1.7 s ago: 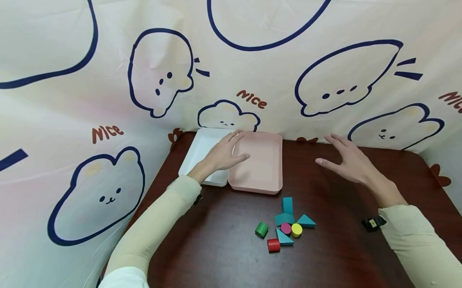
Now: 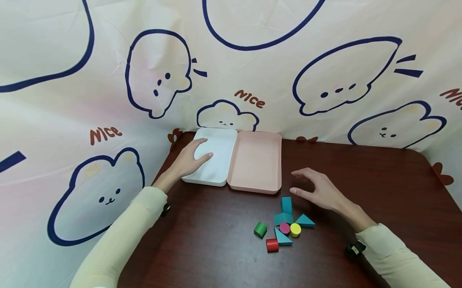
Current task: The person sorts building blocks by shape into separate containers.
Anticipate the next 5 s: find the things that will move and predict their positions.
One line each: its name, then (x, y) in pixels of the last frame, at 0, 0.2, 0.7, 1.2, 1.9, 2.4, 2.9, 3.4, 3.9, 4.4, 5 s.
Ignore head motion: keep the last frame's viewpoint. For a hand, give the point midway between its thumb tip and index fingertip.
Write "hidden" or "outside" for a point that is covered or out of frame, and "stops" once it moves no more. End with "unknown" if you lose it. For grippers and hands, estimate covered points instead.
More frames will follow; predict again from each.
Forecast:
teal triangular block: (287, 205) (287, 205) (287, 205) (287, 204) (285, 199) (271, 191) (253, 177) (236, 169) (220, 170) stops
left hand: (204, 146) (198, 145) (186, 150) (182, 155) stops
right hand: (287, 182) (284, 188) (280, 198) (282, 201) (281, 193) (267, 185) (250, 172) (231, 164) (216, 165) stops

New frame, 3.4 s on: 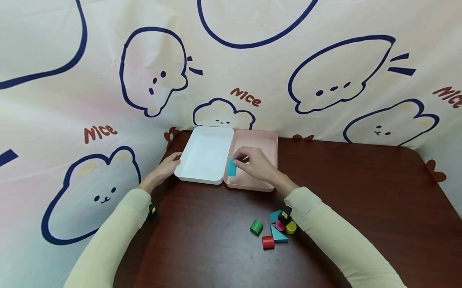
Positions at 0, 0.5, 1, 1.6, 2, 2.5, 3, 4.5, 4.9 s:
teal triangular block: (232, 167) (216, 169) (216, 171) stops
right hand: (227, 162) (212, 164) (213, 166) (214, 166) (219, 168) (227, 178) (248, 191) (273, 216) (274, 217)

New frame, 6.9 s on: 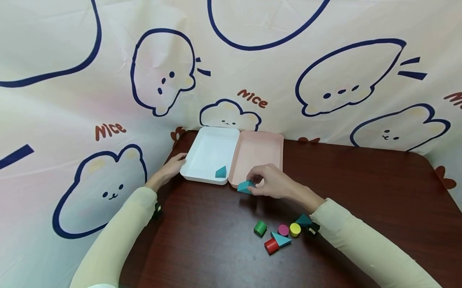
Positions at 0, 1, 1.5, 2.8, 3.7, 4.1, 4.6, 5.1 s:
teal triangular block: (245, 187) (226, 173) (221, 168) (218, 171) (213, 171) (215, 176) stops
right hand: (243, 186) (222, 174) (217, 169) (213, 170) (208, 170) (209, 170) (215, 170) (226, 171)

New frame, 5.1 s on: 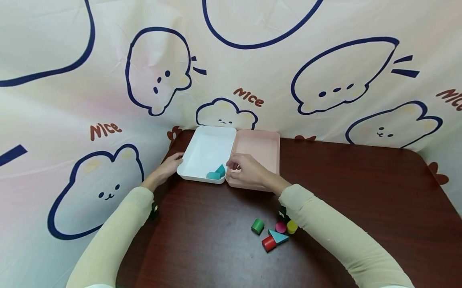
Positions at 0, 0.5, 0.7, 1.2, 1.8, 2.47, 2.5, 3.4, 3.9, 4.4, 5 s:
right hand: (223, 170) (223, 171) (226, 171) (238, 176) (263, 185) (285, 194) (286, 195) (293, 214) stops

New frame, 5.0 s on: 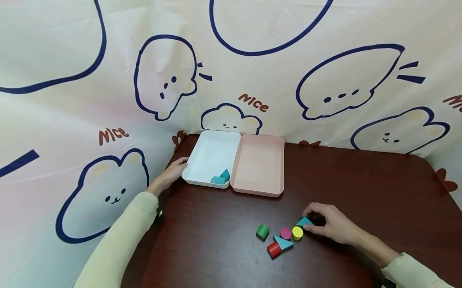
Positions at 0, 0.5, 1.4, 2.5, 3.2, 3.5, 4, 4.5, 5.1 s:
teal triangular block: (305, 222) (305, 222) (303, 221) (276, 198) (259, 185) (253, 176) (241, 166) (231, 161) (227, 159)
right hand: (298, 222) (298, 222) (296, 221) (269, 199) (253, 184) (247, 177) (235, 167) (224, 160) (220, 159)

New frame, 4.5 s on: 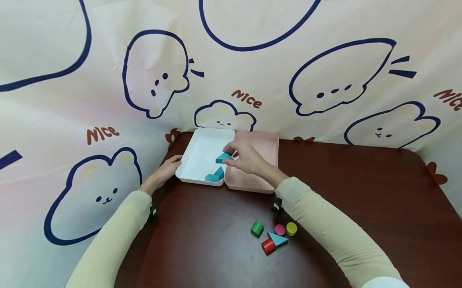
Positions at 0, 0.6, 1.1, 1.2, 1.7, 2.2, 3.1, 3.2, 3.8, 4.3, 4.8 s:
teal triangular block: (224, 158) (221, 156) (219, 159) (219, 160) (218, 162) (217, 163) (205, 164) stops
right hand: (218, 158) (214, 156) (213, 159) (213, 159) (212, 162) (212, 162) (214, 161) (215, 161) (222, 168) (223, 184) (235, 199)

